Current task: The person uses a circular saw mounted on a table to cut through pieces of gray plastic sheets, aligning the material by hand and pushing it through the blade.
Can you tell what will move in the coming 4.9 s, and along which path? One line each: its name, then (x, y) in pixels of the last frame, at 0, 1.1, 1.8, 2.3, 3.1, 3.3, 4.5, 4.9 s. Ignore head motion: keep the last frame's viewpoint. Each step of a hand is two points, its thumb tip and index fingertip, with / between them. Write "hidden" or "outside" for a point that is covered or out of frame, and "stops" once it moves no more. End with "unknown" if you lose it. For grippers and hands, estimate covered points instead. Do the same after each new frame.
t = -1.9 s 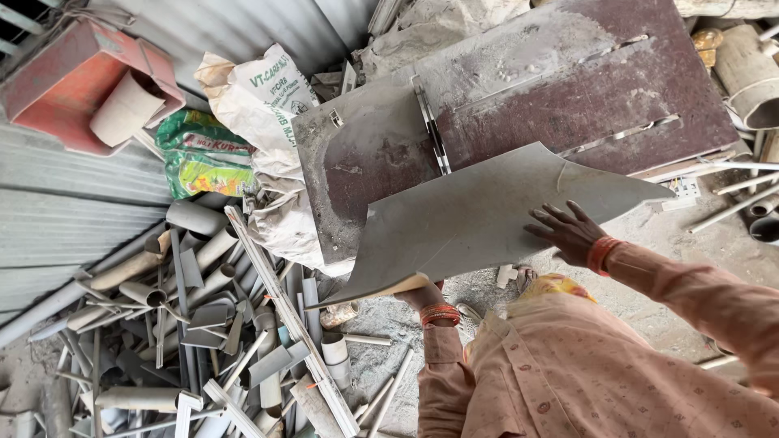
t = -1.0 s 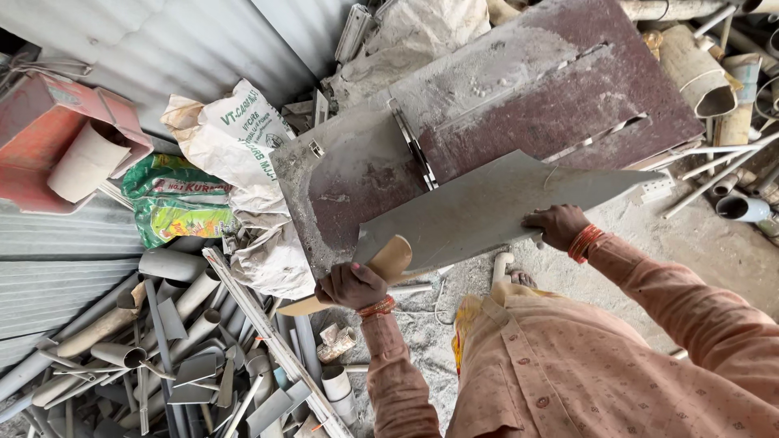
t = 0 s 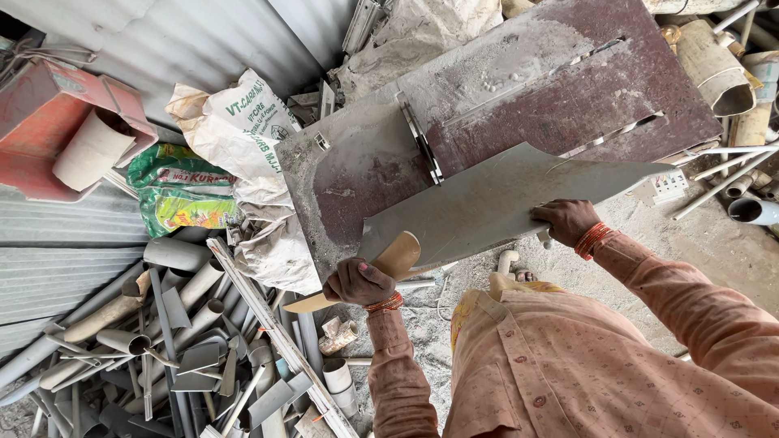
curved gray plastic sheet: (467, 213) (466, 210) (466, 206) (465, 203) (464, 201) (464, 201) (463, 196) (464, 194)

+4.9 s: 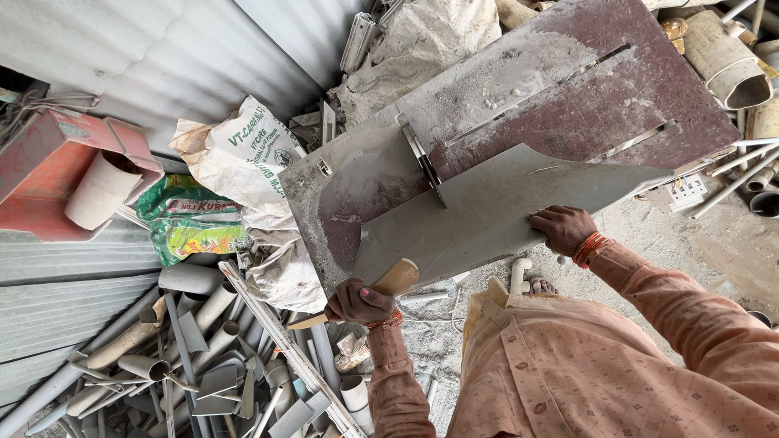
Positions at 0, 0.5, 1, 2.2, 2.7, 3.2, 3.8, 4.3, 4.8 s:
curved gray plastic sheet: (465, 215) (465, 213) (465, 210) (464, 206) (463, 203) (462, 202) (461, 199) stops
left hand: (359, 289)/(368, 286) (359, 285)/(366, 282) (360, 283)/(365, 277) (359, 282)/(364, 280) (364, 286)/(362, 280) (364, 282)/(360, 277) stops
right hand: (541, 228)/(530, 219) (545, 229)/(530, 217) (545, 230)/(533, 215) (540, 232)/(529, 210) (540, 232)/(530, 209) (540, 231)/(530, 207) stops

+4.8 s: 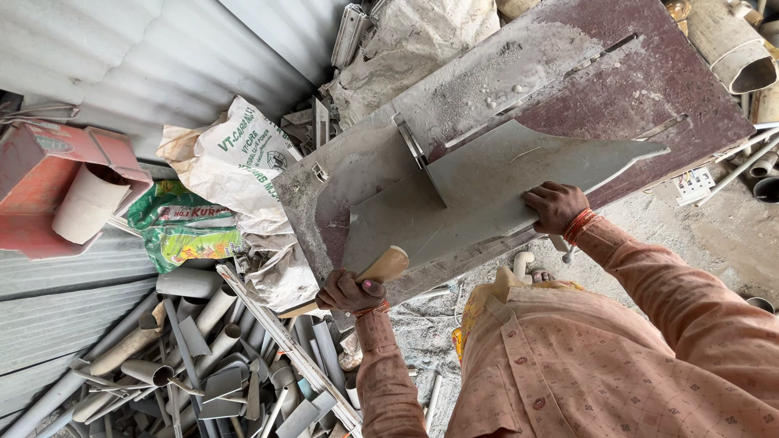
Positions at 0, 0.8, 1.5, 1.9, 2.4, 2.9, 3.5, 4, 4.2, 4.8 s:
curved gray plastic sheet: (455, 192) (454, 190) (454, 188) (453, 186) (451, 186) (450, 183) (449, 181) (449, 179) (448, 178) (446, 172)
left hand: (360, 284)/(353, 275) (360, 280)/(351, 273) (359, 278)/(348, 269) (359, 276)/(348, 268) (358, 275)/(347, 267) (356, 272)/(345, 265) (355, 271)/(343, 263) (355, 269)/(342, 261) (355, 269)/(342, 260) (353, 262)/(341, 254)
right hand: (536, 220)/(524, 197) (536, 212)/(525, 194) (533, 209)/(523, 192) (533, 206)/(522, 190) (533, 209)/(522, 189) (532, 206)/(521, 185) (528, 200)/(519, 184) (526, 199)/(518, 181) (526, 198)/(518, 182) (523, 196)/(515, 174)

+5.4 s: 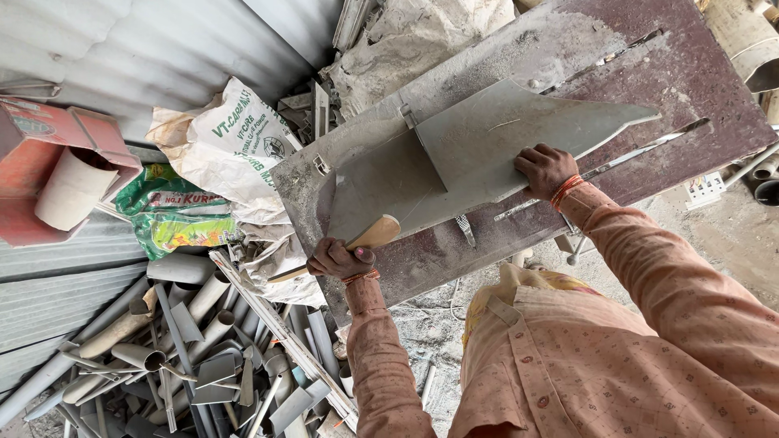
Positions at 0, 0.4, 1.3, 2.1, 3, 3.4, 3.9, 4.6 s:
left hand: (353, 251)/(342, 244) (356, 253)/(344, 247) (356, 249)/(342, 244) (362, 260)/(352, 256) (374, 278)/(369, 271) (376, 282)/(370, 271) (379, 285)/(375, 276) (378, 285)/(378, 270)
right hand: (525, 185)/(518, 162) (524, 184)/(515, 161) (519, 182)/(510, 156) (515, 182)/(501, 159) (494, 210)/(485, 182) (493, 214)/(478, 177) (497, 211)/(475, 171) (496, 214)/(471, 172)

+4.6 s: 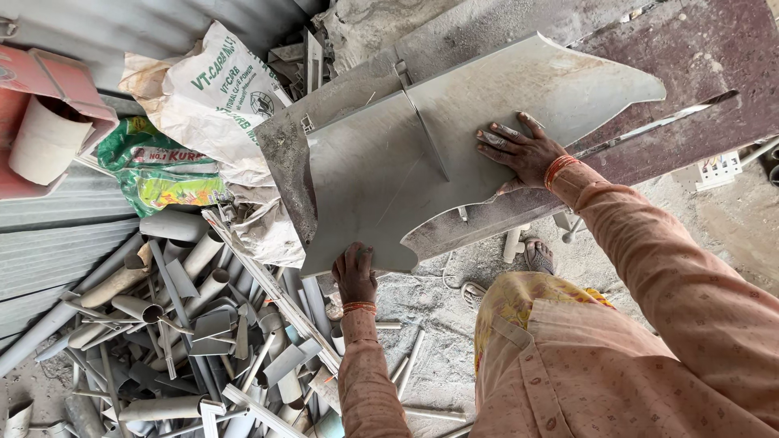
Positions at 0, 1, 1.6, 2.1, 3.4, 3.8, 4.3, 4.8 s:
curved gray plastic sheet: (443, 137) (442, 139) (443, 137) (442, 138) (441, 132) (441, 128) (445, 132) (455, 154)
left hand: (370, 265)/(371, 250) (366, 264)/(372, 243) (364, 264)/(370, 242) (371, 266)/(373, 242) (370, 229)/(364, 221) (363, 223)/(363, 217) (362, 227)/(352, 214) (353, 248)/(316, 273)
right hand: (502, 197)/(478, 149) (500, 197)/(475, 152) (499, 193)/(475, 151) (497, 193)/(474, 149) (499, 188)/(474, 144) (500, 189)/(473, 145) (494, 185)/(472, 140) (556, 106)/(569, 79)

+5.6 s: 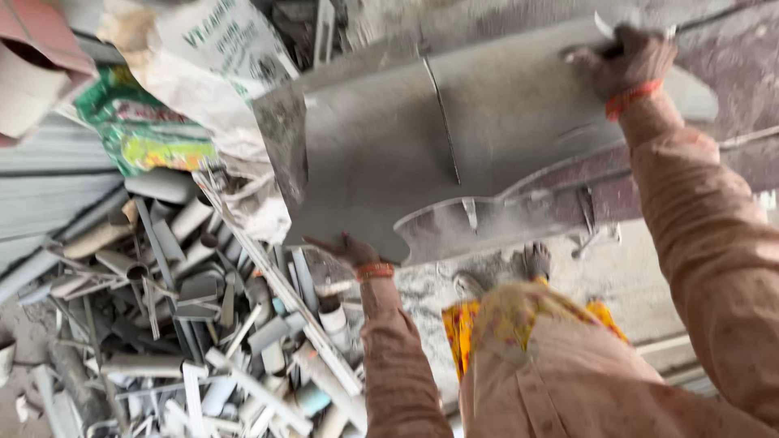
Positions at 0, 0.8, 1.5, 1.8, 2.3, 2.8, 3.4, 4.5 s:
curved gray plastic sheet: (463, 125) (460, 144) (466, 302) (423, 296) (559, 348) (579, 327) (524, 263) (514, 249)
left hand: (343, 243)/(304, 245) (342, 249)/(307, 246) (362, 383)/(358, 354) (280, 426)/(257, 383) outside (566, 243)/(661, 207) (465, 332)/(462, 323) (455, 314)/(457, 309)
right hand: (577, 70)/(614, 65) (568, 83)/(609, 83) (630, 265)/(652, 275) (611, 309)/(608, 303) (671, 343)/(658, 262) (594, 381)/(577, 379) (577, 307)/(552, 308) (581, 296)/(592, 290)

